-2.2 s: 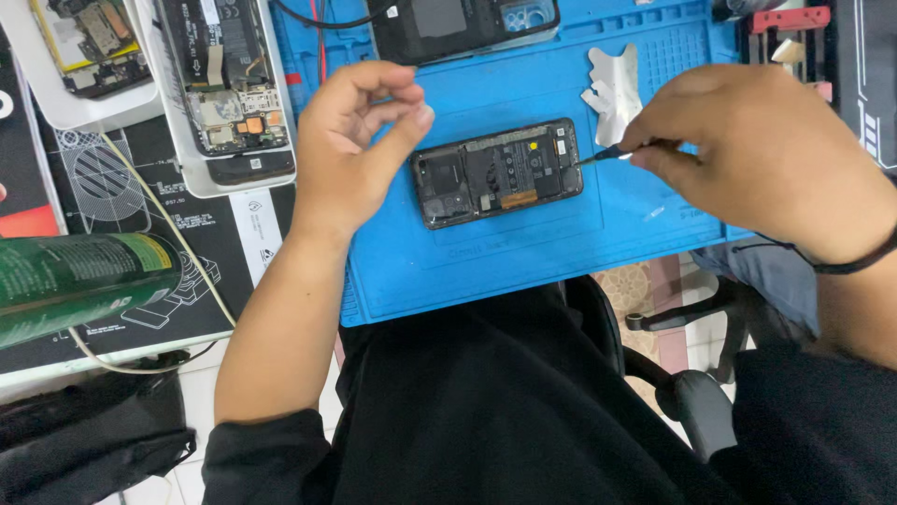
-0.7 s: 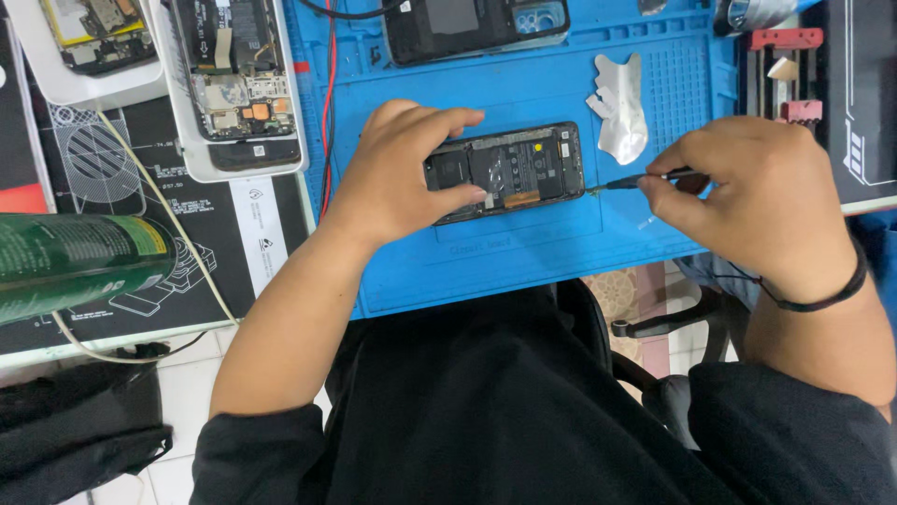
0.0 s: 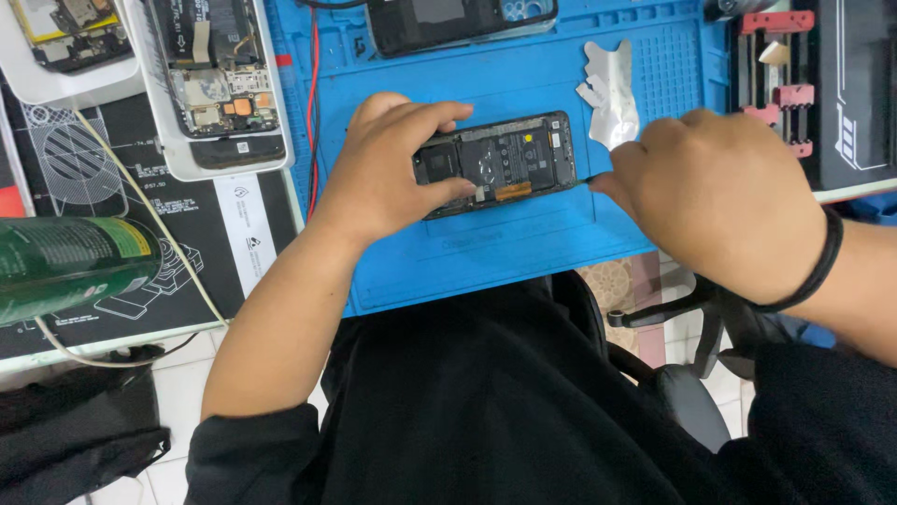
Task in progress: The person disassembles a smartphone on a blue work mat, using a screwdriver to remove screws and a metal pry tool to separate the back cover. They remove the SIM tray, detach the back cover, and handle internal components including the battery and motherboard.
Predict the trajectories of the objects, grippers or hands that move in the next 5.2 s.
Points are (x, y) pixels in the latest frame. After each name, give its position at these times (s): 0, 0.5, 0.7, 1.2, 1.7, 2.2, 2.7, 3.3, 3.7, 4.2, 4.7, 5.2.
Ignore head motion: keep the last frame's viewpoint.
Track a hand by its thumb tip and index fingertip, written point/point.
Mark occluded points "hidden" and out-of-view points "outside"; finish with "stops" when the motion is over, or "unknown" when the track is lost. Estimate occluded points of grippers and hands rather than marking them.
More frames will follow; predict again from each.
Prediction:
precision screwdriver: (597, 178) (587, 181) (595, 179) (611, 185) (626, 172) (639, 182) (642, 170) (638, 170) (604, 181) (587, 183) stops
left hand: (466, 194)/(466, 114) (466, 198)/(464, 121) (465, 200)/(463, 121) (464, 198)/(462, 125) (482, 186)/(476, 156) (480, 188)/(473, 145) (479, 186)/(472, 141) stops
right hand: (605, 194)/(658, 180) (612, 203)/(616, 150) (608, 197)/(585, 139) (617, 214)/(614, 155) (643, 168)/(640, 161) (650, 160)/(658, 186) (660, 156)/(661, 169) (630, 172)/(656, 156) (610, 192)/(629, 174) (601, 187)/(642, 184) (604, 194)/(585, 178) (594, 187)/(580, 137)

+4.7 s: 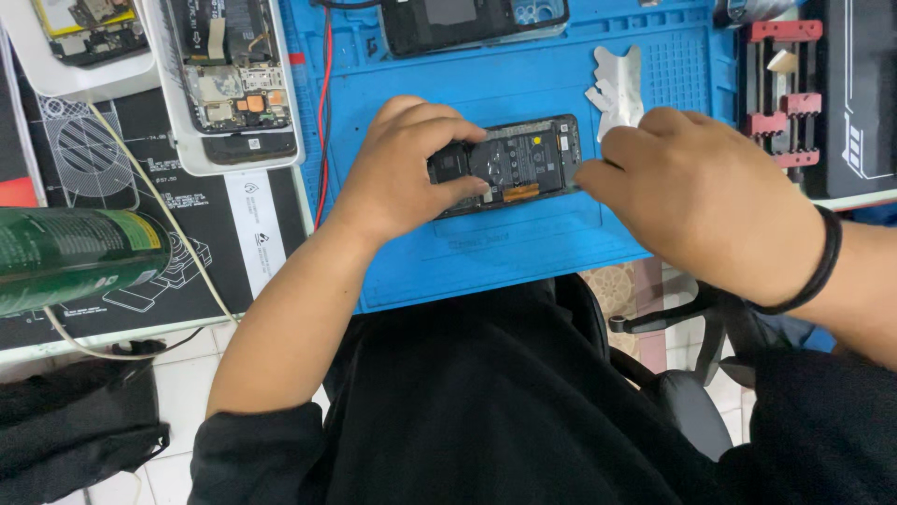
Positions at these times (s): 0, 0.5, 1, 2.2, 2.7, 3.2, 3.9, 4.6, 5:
opened black smartphone: (503, 167) (505, 167) (503, 167) (508, 172) (505, 175) (498, 165) (505, 163) (470, 124) (472, 126)
precision screwdriver: (599, 183) (598, 181) (597, 185) (576, 156) (557, 95) outside outside stops
left hand: (481, 191)/(478, 138) (483, 191)/(480, 138) (481, 191)/(480, 141) (490, 155)/(480, 154) (475, 138)/(460, 105) (471, 233)/(481, 98) (473, 184)/(426, 40) (465, 145)/(455, 75) (466, 144)/(457, 75)
right hand: (618, 197)/(599, 180) (607, 189)/(594, 139) (610, 193)/(596, 136) (599, 151)/(600, 148) (572, 98)/(575, 84) (522, 29)/outside (533, 216)/(532, 115) (470, 204)/(526, 130) (503, 171)/(530, 106)

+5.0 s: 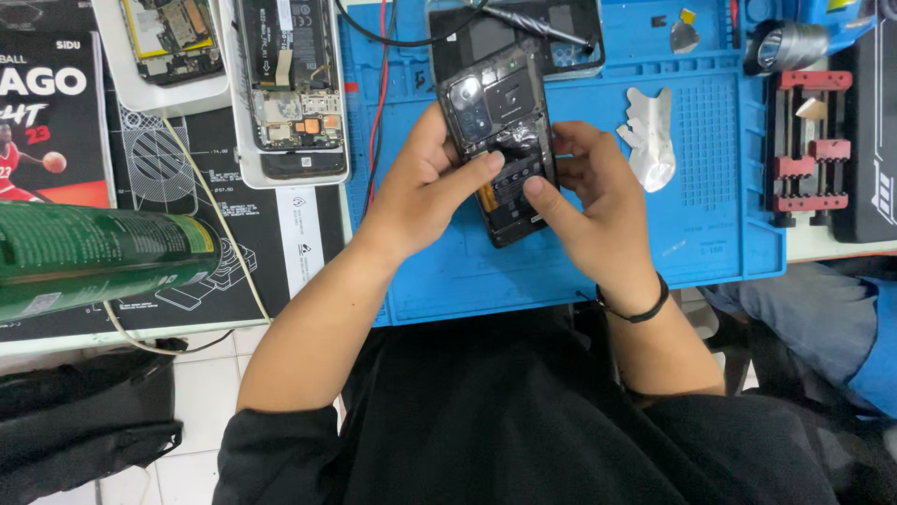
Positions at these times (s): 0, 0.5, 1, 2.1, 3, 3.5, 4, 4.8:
opened black smartphone: (500, 144) (541, 179) (524, 178) (535, 173) (541, 154) stops
left hand: (494, 161)/(489, 97) (495, 163)/(480, 102) (500, 202)/(505, 141) (482, 247)/(516, 155) (485, 210)/(492, 133) (483, 202)/(483, 128) (483, 196)/(483, 127) (482, 206)/(481, 125)
right hand: (528, 187)/(556, 128) (547, 173)/(555, 139) (536, 175)/(529, 132) (528, 225)/(543, 198) (549, 186)/(556, 165) (527, 192)/(517, 178) (526, 201)/(509, 172) (524, 206)/(509, 188)

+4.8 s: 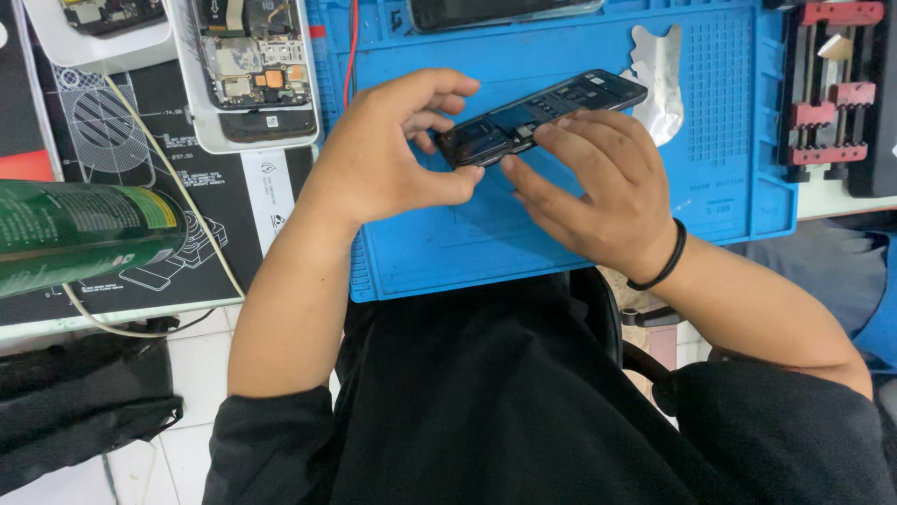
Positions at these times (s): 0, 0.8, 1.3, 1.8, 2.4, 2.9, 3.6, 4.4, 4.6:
opened black smartphone: (540, 119) (536, 133) (536, 130) (533, 134) stops
left hand: (473, 181)/(472, 86) (472, 198)/(480, 100) (478, 199)/(501, 93) (499, 196)/(501, 103) (497, 208)/(510, 138) (488, 214)/(496, 131) (490, 209)/(496, 141) (490, 207)/(495, 145) (489, 207)/(493, 147)
right hand: (522, 181)/(504, 161) (553, 171)/(548, 157) (550, 184)/(542, 146) (576, 156)/(519, 162) (583, 160)/(516, 169) (597, 132)/(508, 171) (596, 136)/(508, 164) (597, 144)/(508, 163) (592, 145)/(507, 165)

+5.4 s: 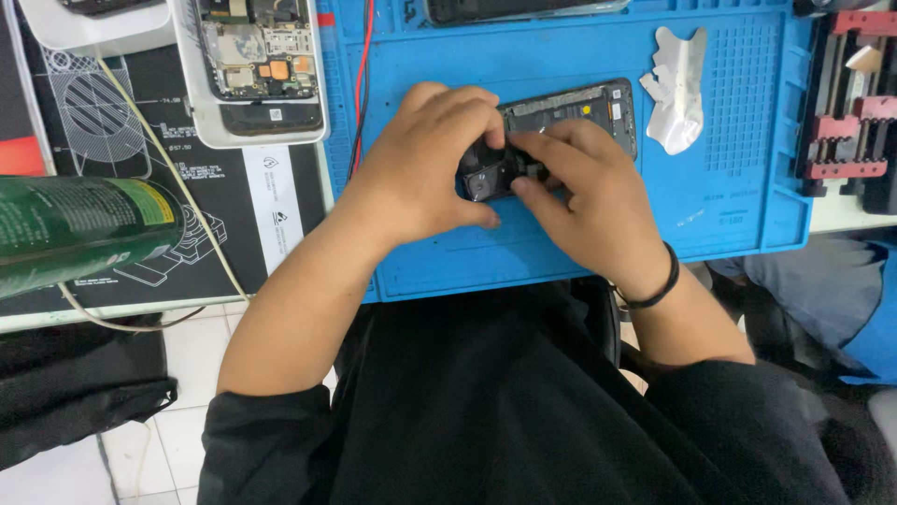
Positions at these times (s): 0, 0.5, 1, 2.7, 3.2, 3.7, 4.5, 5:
opened black smartphone: (547, 139) (550, 135) (542, 145) (550, 136) (549, 139) (535, 146) (538, 142) (522, 142)
precision screwdriver: hidden hidden hidden hidden hidden hidden (525, 144) (497, 156)
small black camera cover plate: (492, 175) (528, 188) outside hidden hidden hidden hidden hidden
left hand: (488, 225)/(490, 145) (486, 241)/(505, 124) (485, 227)/(501, 119) (470, 199)/(504, 79) (464, 189)/(503, 87) (471, 174)/(475, 70) (471, 150)/(466, 40) (472, 145)/(467, 36)
right hand: (520, 186)/(517, 141) (556, 199)/(571, 193) (575, 1)/outside unknown

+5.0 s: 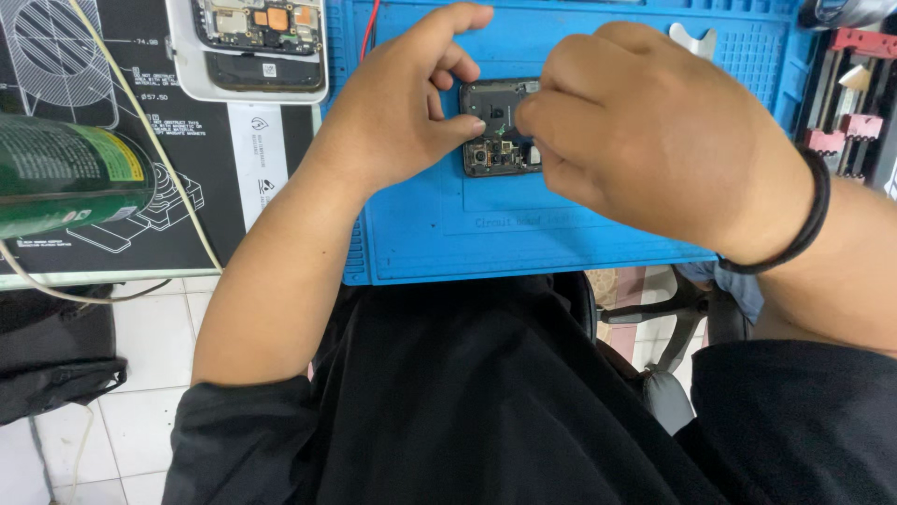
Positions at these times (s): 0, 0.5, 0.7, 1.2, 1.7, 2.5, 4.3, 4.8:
opened black smartphone: (530, 128) (501, 127) (499, 129) (498, 136) (489, 130) (553, 132) hidden hidden
precision screwdriver: (516, 132) (498, 138) hidden hidden hidden (595, 87) hidden hidden
left hand: (478, 128)/(485, 12) (472, 132)/(480, 18) (468, 134)/(475, 22) (473, 128)/(478, 17) (472, 124)/(483, 27) (457, 133)/(484, 83) unknown
right hand: (554, 149)/(541, 128) (515, 139)/(557, 115) (515, 127)/(553, 103) (531, 120)/(500, 93) (526, 140)/(551, 108) (591, 104)/(597, 81) unknown

